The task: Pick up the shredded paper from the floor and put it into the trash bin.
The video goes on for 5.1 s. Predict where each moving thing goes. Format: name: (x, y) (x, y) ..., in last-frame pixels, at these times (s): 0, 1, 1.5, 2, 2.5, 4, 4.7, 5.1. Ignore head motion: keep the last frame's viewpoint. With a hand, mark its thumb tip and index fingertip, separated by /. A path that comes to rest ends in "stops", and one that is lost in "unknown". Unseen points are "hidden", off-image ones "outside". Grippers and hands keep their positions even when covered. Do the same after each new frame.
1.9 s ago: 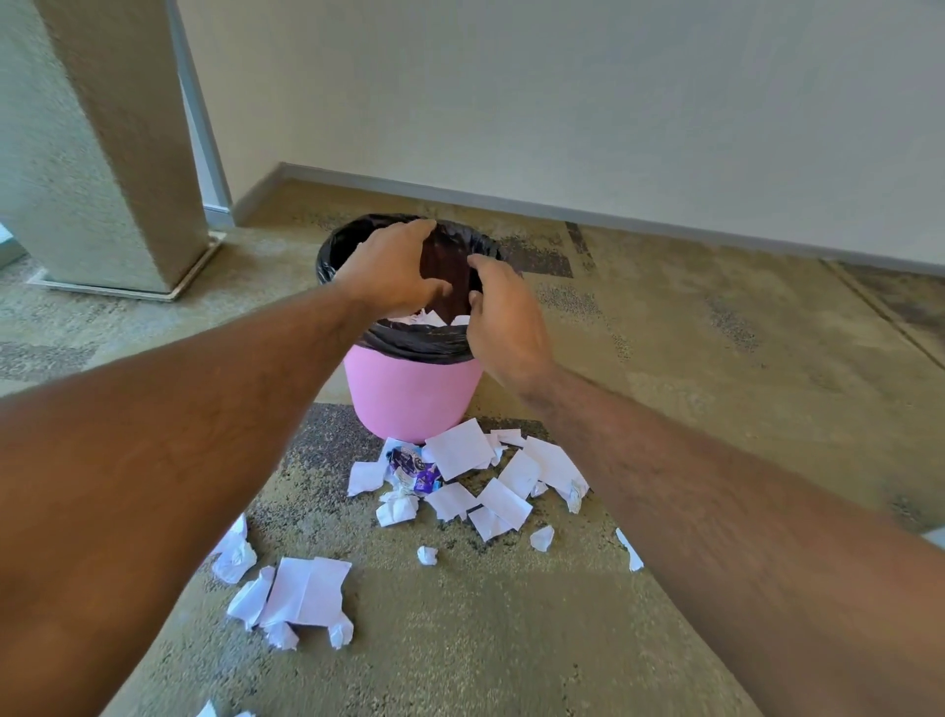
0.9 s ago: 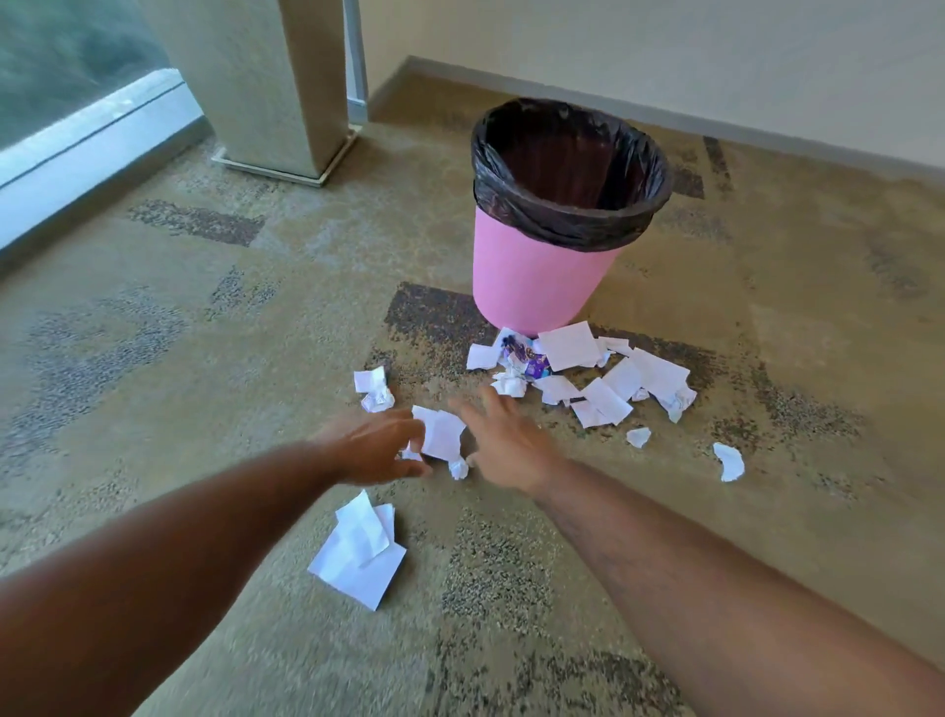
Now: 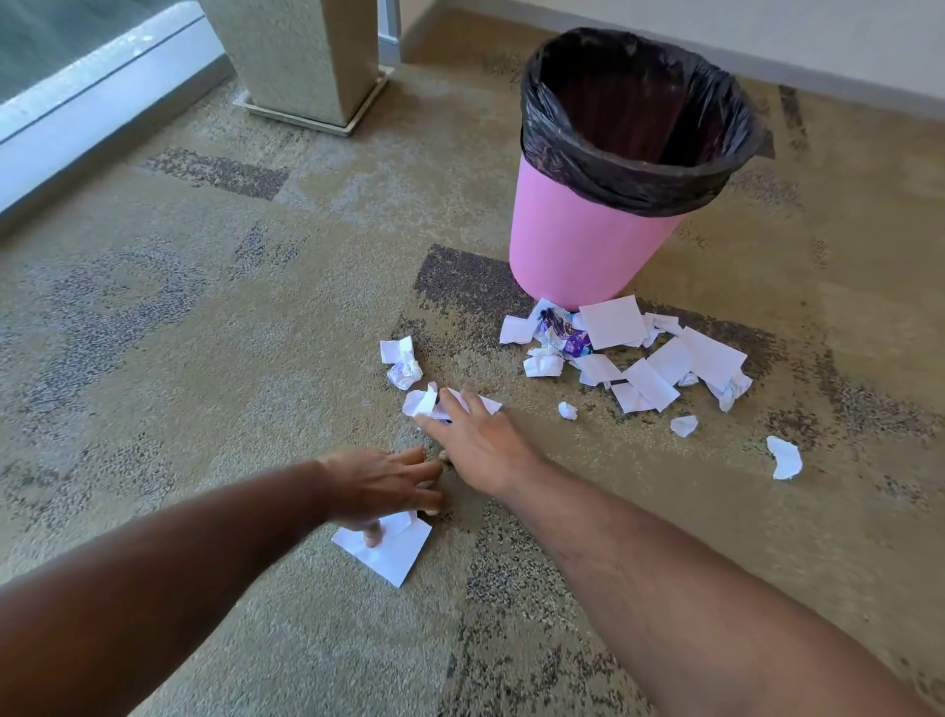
overlapping white paper sheets: (385, 544) (480, 305) (642, 17) hidden hidden hidden hidden hidden
bunch of flat and crumpled white paper: (447, 404) (539, 295) (696, 45) hidden hidden hidden hidden hidden
crumpled white paper scrap: (400, 362) (400, 362) (400, 362) (400, 362) hidden (691, 74) hidden hidden
small crumpled white paper wad: (496, 458) (496, 458) (496, 458) (496, 458) (496, 458) (707, 101) hidden hidden
left hand: (380, 541)/(443, 495) (475, 319)/(464, 311) (632, 47)/(625, 38) (643, 52)/(621, 11) (459, 366)/(438, 312) (666, 96)/(679, 74) (557, 233)/(541, 207) (574, 385)/(557, 301)
right hand: (465, 436)/(424, 411) (545, 328)/(535, 314) (691, 81)/(677, 69) (697, 104)/(694, 68) (480, 447)/(491, 422) (716, 143)/(702, 128) (721, 278)/(728, 259) (604, 391)/(646, 317)

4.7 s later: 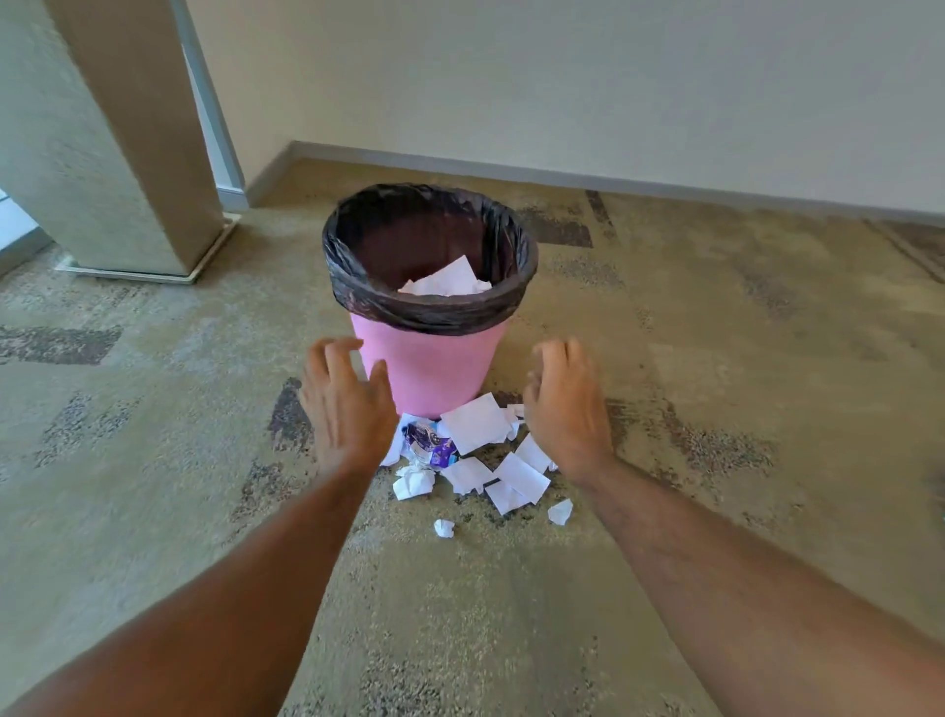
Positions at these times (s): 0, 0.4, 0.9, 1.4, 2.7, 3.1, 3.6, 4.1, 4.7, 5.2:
bunch of paper scraps with purple wrapper: (439, 446) (439, 446) (456, 454) (468, 481) (456, 243) (454, 250) hidden hidden hidden hidden
tiny white paper ball: (444, 528) (444, 528) (444, 528) (444, 528) (444, 528) (444, 528) (444, 528) (444, 528) (419, 527) (430, 508)
small creased white paper scrap: hidden hidden hidden hidden (419, 308) (390, 526) (390, 526) (390, 526) hidden hidden
bunch of square white paper pieces: (517, 483) (517, 483) (501, 505) (494, 531) (515, 514) stops
left hand: (379, 366)/(358, 346) (444, 501)/(415, 416) (432, 483)/(442, 430) (437, 495)/(461, 485) (420, 248)/(435, 222) (428, 269)/(433, 208) (437, 257)/(446, 193) (453, 566)/(469, 522) (420, 528)/(422, 515) (406, 514)/(425, 489)
right hand: (538, 378)/(538, 361) (474, 501)/(501, 415) (462, 502)/(470, 431) (500, 503)/(476, 491) (475, 263)/(469, 237) (448, 278)/(467, 217) (455, 265)/(501, 219) (497, 552)/(510, 475) (496, 541)/(492, 492) (529, 542)/(504, 512)

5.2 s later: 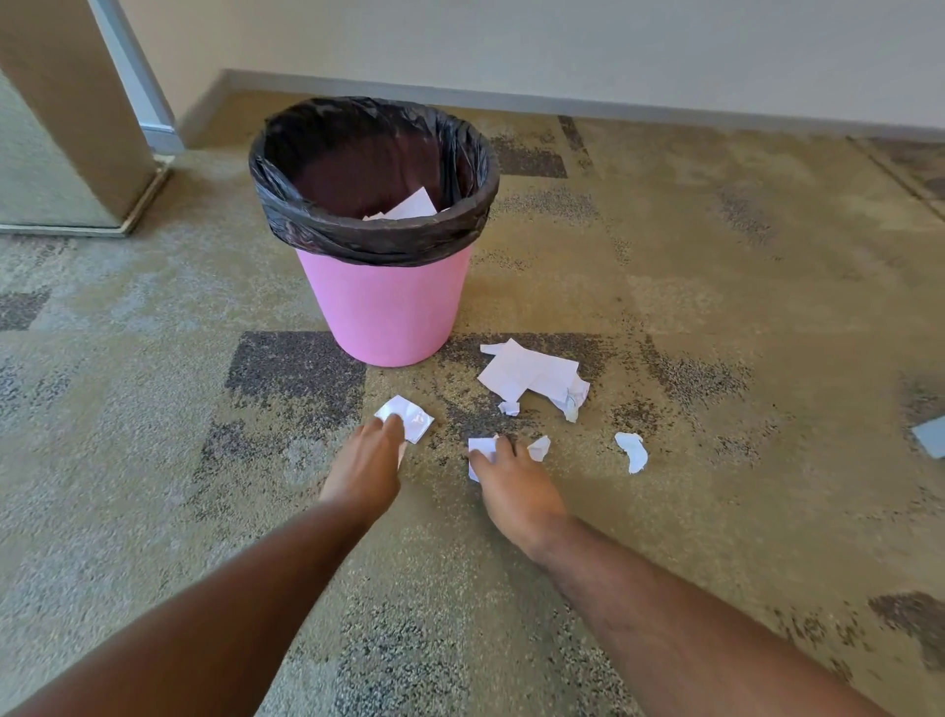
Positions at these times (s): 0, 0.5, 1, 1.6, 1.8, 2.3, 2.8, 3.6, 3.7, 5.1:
rectangular white paper scrap: (406, 417) (388, 403) (417, 135) (404, 144) hidden hidden hidden hidden hidden hidden
bunch of square white paper pieces: (481, 454) (480, 451) (467, 136) (419, 127) hidden hidden hidden hidden hidden hidden
bunch of large white paper pieces: (532, 374) (532, 374) (532, 374) (532, 374) (532, 374) (532, 374) (536, 372) (529, 391) (528, 393) (408, 126)
left hand: (377, 461)/(396, 435) (417, 435)/(434, 417) (427, 159)/(432, 142) (403, 155)/(397, 132) (398, 171)/(394, 118) (498, 393)/(505, 344) (524, 424)/(506, 354) (508, 418)/(506, 403) (509, 427)/(507, 414) (392, 173)/(373, 142)
right hand: (506, 480)/(480, 452) (512, 463)/(491, 453) (503, 154)/(493, 130) (435, 156)/(426, 128) (457, 158)/(453, 121) (571, 387)/(588, 351) (542, 372)/(586, 370) (555, 408)/(551, 396) (554, 411)/(550, 399) (467, 135)/(460, 127)

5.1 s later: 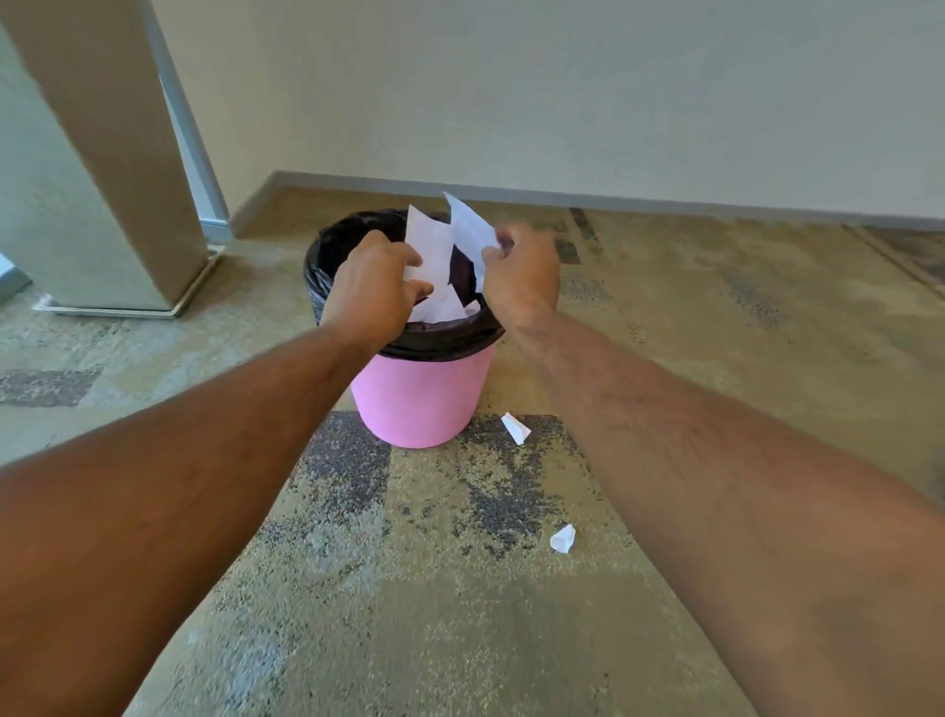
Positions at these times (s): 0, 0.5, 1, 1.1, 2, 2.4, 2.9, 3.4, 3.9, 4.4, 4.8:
small pointed white paper scrap: (563, 538) (563, 538) (563, 538) (563, 538) (516, 503) (500, 503) (499, 508) (519, 428) hidden hidden hidden
curved white paper scrap: (661, 543) (661, 543) (630, 526) (624, 523) (573, 495) (553, 481) (530, 464) hidden hidden hidden hidden
folded white paper strip: (515, 427) (515, 427) (515, 427) (515, 427) (515, 427) (515, 427) (511, 445) (540, 396) (467, 256) hidden hidden
left hand: (430, 281)/(414, 255) (506, 313)/(507, 288) (573, 507)/(574, 486) (587, 542)/(590, 512) (508, 500)/(522, 498) (486, 508)/(506, 497) (477, 511)/(507, 498) (503, 422)/(520, 422) (422, 284)/(442, 278) (386, 280)/(391, 278) (302, 253)/(292, 242)
right hand: (498, 250)/(491, 243) (596, 367)/(592, 365) (644, 510)/(643, 489) (649, 519)/(653, 496) (570, 503)/(557, 487) (531, 468)/(506, 436) (534, 478)/(516, 454) (561, 408)/(552, 396) (490, 268)/(477, 264) (482, 286)/(445, 251) (525, 282)/(528, 245)

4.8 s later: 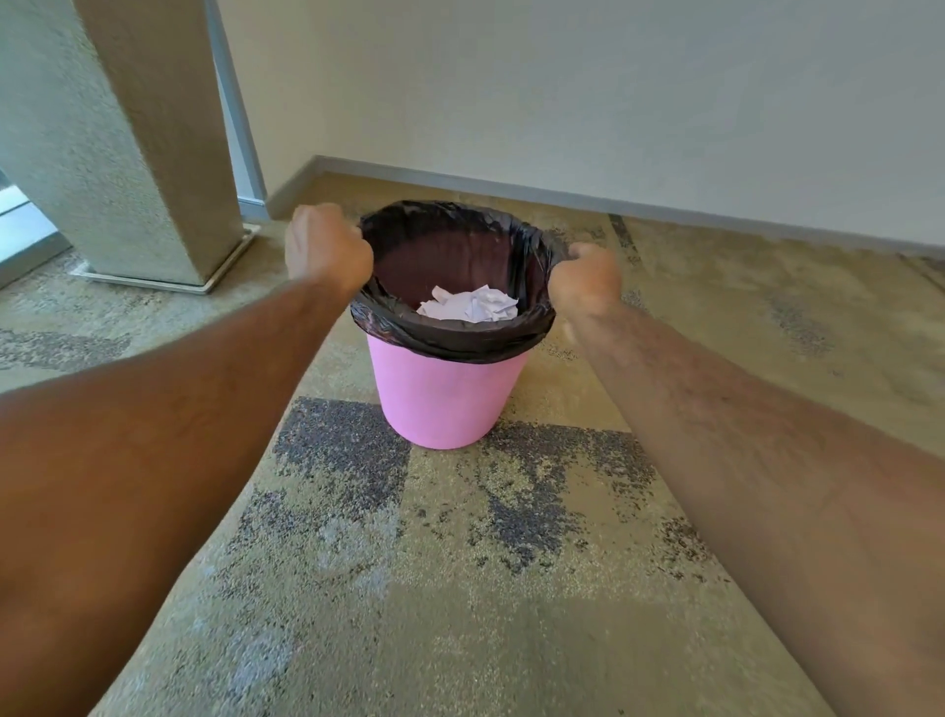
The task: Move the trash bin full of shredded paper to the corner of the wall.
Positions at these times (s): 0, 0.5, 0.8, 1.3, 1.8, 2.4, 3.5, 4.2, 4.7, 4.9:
pink trash bin with black liner: (452, 325) (457, 324) (468, 346) (520, 318) hidden hidden hidden outside outside outside
left hand: (343, 237)/(333, 225) (334, 264)/(352, 264) (339, 292)/(351, 286) (334, 244)/(345, 260) unknown
right hand: (571, 286)/(576, 247) (577, 309)/(574, 274) (598, 341)/(575, 308) (735, 291)/(719, 248) unknown

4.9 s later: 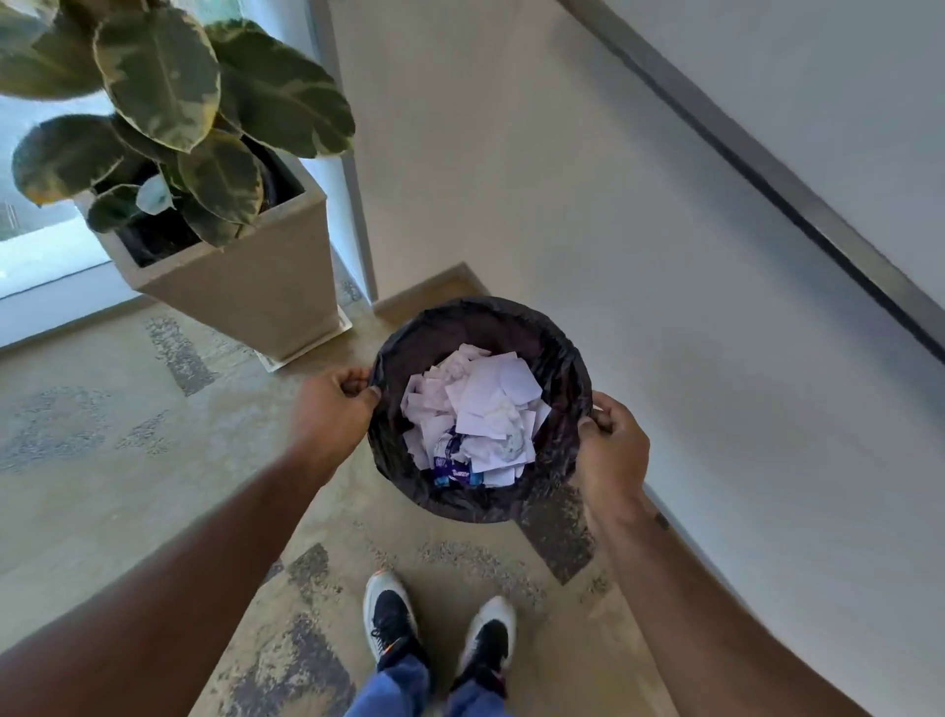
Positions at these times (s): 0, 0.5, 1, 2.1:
pink trash bin with black liner: (480, 409) (448, 355) (450, 342) (460, 339)
left hand: (374, 392)/(387, 383) (380, 362)/(389, 353) (394, 356)/(400, 344) (413, 334)/(402, 309)
right hand: (590, 421)/(590, 395) (519, 352)/(518, 334) (507, 343)/(508, 328) (501, 333)/(511, 312)

